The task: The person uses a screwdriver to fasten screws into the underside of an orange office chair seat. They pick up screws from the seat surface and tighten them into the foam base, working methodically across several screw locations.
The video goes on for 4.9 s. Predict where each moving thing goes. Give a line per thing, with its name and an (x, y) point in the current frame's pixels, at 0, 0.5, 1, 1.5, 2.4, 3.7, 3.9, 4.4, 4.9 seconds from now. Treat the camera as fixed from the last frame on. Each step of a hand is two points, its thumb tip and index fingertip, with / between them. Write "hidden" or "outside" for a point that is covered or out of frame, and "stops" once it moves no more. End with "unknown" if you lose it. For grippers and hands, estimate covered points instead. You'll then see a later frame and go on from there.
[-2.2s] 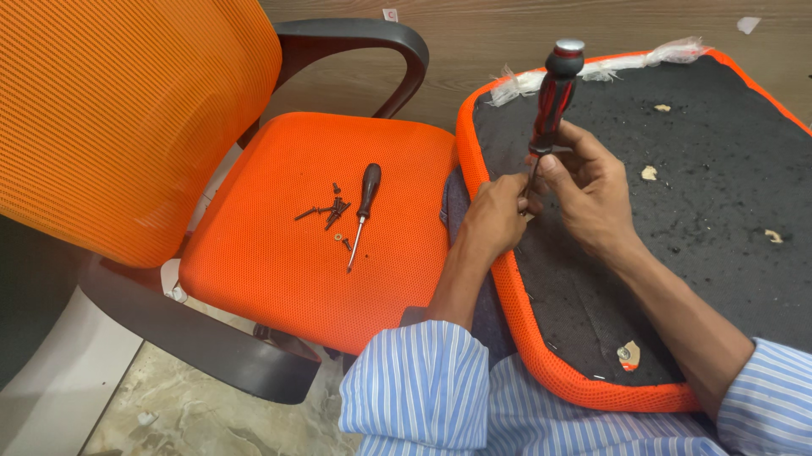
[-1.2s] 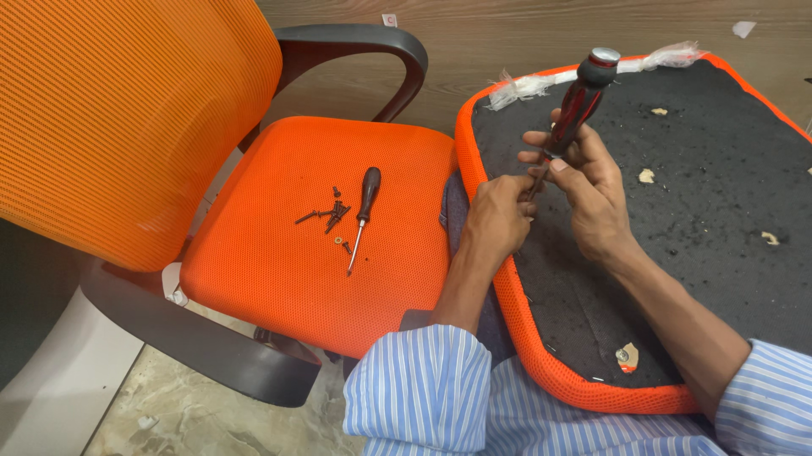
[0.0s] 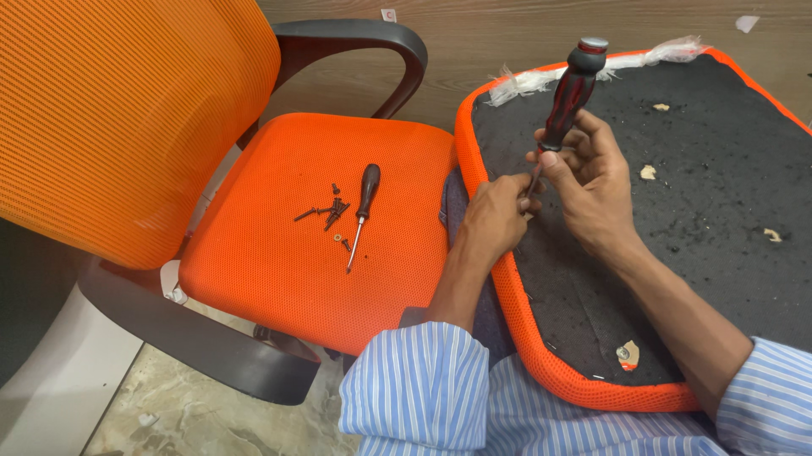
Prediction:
large red and black screwdriver: (566, 108) (575, 119) (552, 116) (556, 115) (577, 122) (561, 121) (563, 121) (558, 116) (565, 123)
right hand: (546, 156)/(563, 112) (535, 164)/(553, 123) (538, 162)/(548, 121) (540, 161)/(549, 123) (529, 169)/(546, 125) (540, 166)/(538, 122) (534, 167)/(543, 134) (546, 158)/(542, 123) (531, 169)/(542, 132)

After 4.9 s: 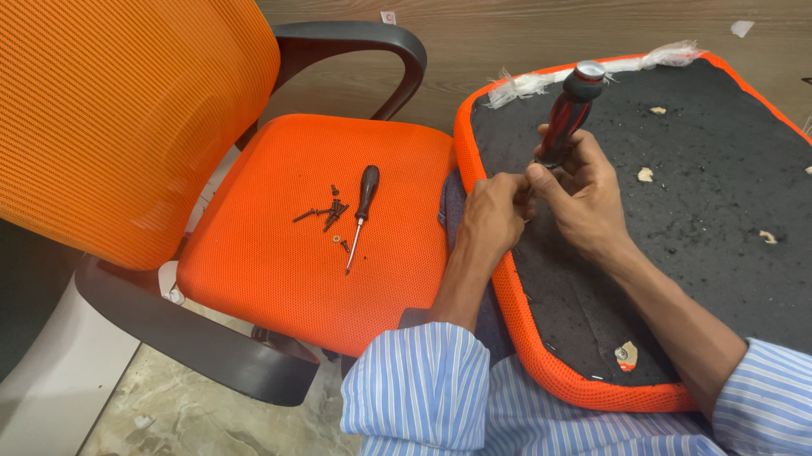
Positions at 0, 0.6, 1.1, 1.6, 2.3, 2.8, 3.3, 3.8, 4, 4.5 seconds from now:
large red and black screwdriver: (565, 125) (563, 129) (559, 120) (559, 128) (555, 126) (549, 125) (541, 129) (546, 123) (560, 129) (556, 123)
left hand: (521, 208)/(534, 198) (535, 210)/(532, 205) (526, 203)/(534, 194) (537, 209)/(533, 204) (541, 207)/(531, 199) (526, 202)/(528, 206) (519, 209)/(527, 206) (522, 206)/(530, 211) (517, 202)/(527, 208) (526, 201)/(528, 205)
right hand: (531, 171)/(542, 134) (530, 172)/(545, 142) (545, 167)/(542, 120) (529, 173)/(540, 143) (534, 162)/(551, 138) (527, 161)/(546, 134) (536, 154)/(533, 109) (533, 147)/(552, 101) (544, 151)/(553, 99) (540, 151)/(543, 115)

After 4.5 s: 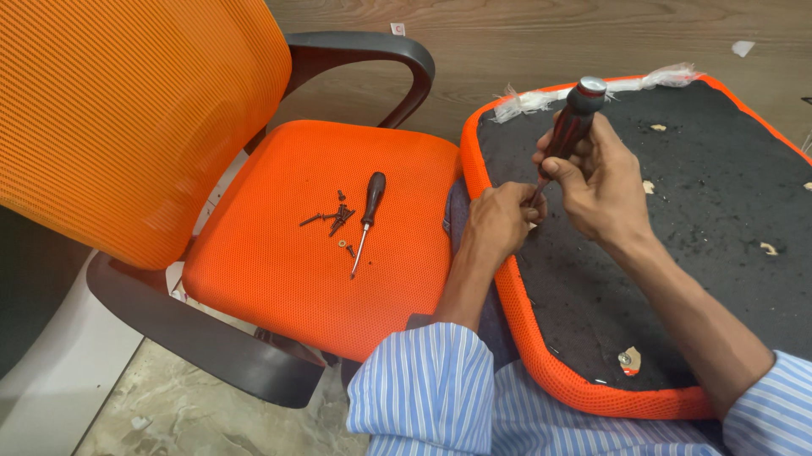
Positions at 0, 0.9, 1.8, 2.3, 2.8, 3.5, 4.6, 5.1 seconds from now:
large red and black screwdriver: (567, 136) (594, 128) (447, 198) (426, 211) (430, 210) (433, 210) (692, 138) (746, 128)
black screw: hidden (533, 199) (382, 201) hidden hidden hidden hidden hidden
black screw: hidden hidden hidden hidden hidden hidden (568, 137) (587, 163)
left hand: (535, 210)/(536, 214) (529, 207)/(549, 189) (403, 207)/(388, 192) (377, 230)/(361, 198) (381, 225)/(369, 230) (363, 224)/(349, 211) (570, 139)/(574, 118) (585, 169)/(593, 153)
right hand: (551, 162)/(554, 127) (562, 142)/(593, 110) (444, 203)/(449, 191) (425, 212)/(428, 204) (430, 211)/(432, 205) (434, 208)/(436, 204) (665, 137)/(703, 117) (710, 134)/(778, 108)

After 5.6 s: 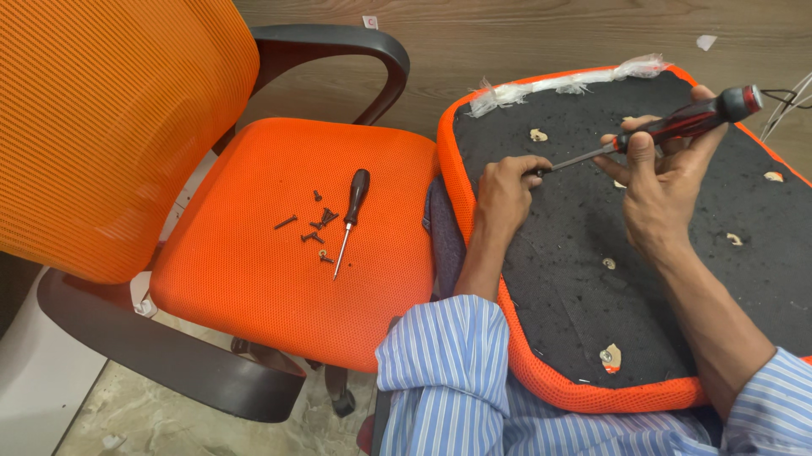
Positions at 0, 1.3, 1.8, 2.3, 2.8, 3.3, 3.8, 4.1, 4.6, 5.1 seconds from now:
large red and black screwdriver: (672, 128) (761, 119) (763, 123) (775, 128) (756, 129) (745, 133) (756, 139) stops
black screw: (538, 172) (623, 169) (623, 162) (636, 171) (628, 175) (609, 213) (593, 234) (598, 249) (610, 247) (618, 244)
left hand: (538, 176)/(549, 162) (626, 174)/(632, 160) (619, 170)/(625, 156) (645, 185)/(637, 174) (643, 189)/(633, 162) (614, 230)/(616, 208) (600, 250)/(596, 231) (607, 266)/(600, 249) (619, 259)/(609, 246) (620, 247)/(614, 236)
right hand: (636, 141)/(698, 102) (721, 130)/(771, 94) (731, 137)/(777, 102) (749, 134)/(786, 108) (723, 139)/(758, 111) (733, 140)/(742, 120) (768, 140)/(767, 122) (774, 140)/(769, 124) (762, 139)/(766, 119) (761, 140)/(765, 122)

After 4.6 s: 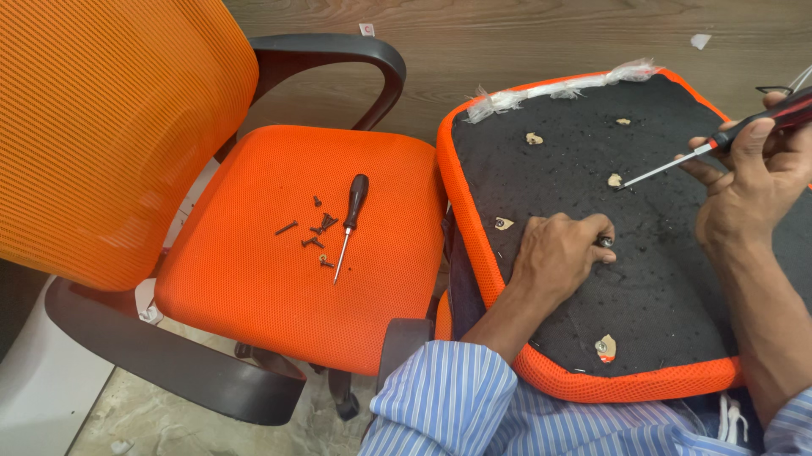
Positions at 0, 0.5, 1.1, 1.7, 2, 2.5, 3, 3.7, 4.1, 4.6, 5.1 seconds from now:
large red and black screwdriver: (749, 129) (748, 130) (744, 132) (724, 133) (733, 135) (723, 137) (653, 146) (668, 149) (701, 150) (726, 153) (684, 151)
left hand: (614, 254)/(605, 241) (616, 242)/(610, 231) (617, 266)/(609, 253) (619, 257)/(617, 239) (632, 254)/(614, 240) (625, 258)/(614, 240) (624, 257)/(613, 247) (627, 249)/(615, 237) (626, 255)/(616, 240) (642, 263)/(627, 249) (630, 260)/(622, 255)
right hand: (753, 132)/(757, 113) (752, 133)/(756, 115) (747, 130)/(750, 114) (705, 147)/(750, 103) (717, 148)/(746, 112) (701, 164)/(733, 106) (645, 182)/(634, 135) (646, 179)/(665, 155) (657, 184)/(680, 160) (664, 182)/(704, 170) (658, 190)/(669, 171)

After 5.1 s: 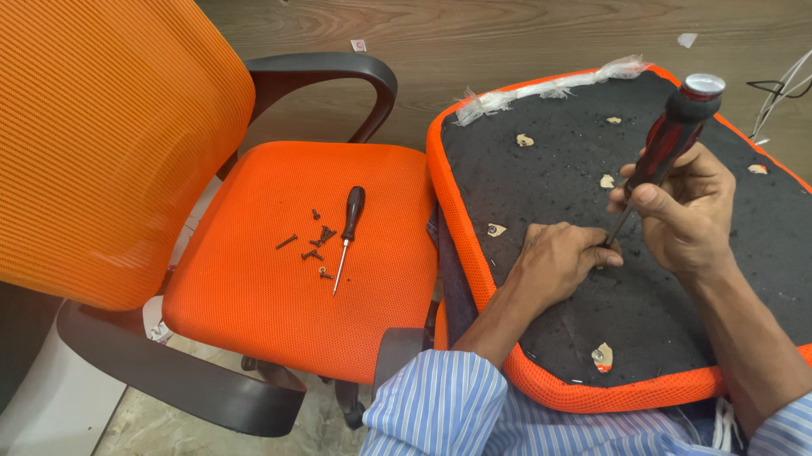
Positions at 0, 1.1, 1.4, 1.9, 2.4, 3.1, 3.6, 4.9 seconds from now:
large red and black screwdriver: (662, 151) (655, 140) (653, 151) (658, 153) (678, 133) (668, 151) (655, 140) (665, 137)
left hand: (619, 260)/(612, 255) (623, 261)/(608, 250) (618, 264)/(609, 250) (621, 274)/(612, 253) (607, 251)/(607, 240) (610, 256)/(607, 243) (595, 248)/(614, 244) (604, 258)/(605, 252)
right hand: (639, 190)/(650, 171) (656, 180)/(634, 159) (644, 195)/(635, 168) (631, 202)/(655, 165) (632, 176)/(647, 127) (642, 197)/(657, 150) (651, 177)/(642, 140) (672, 160)/(646, 136)

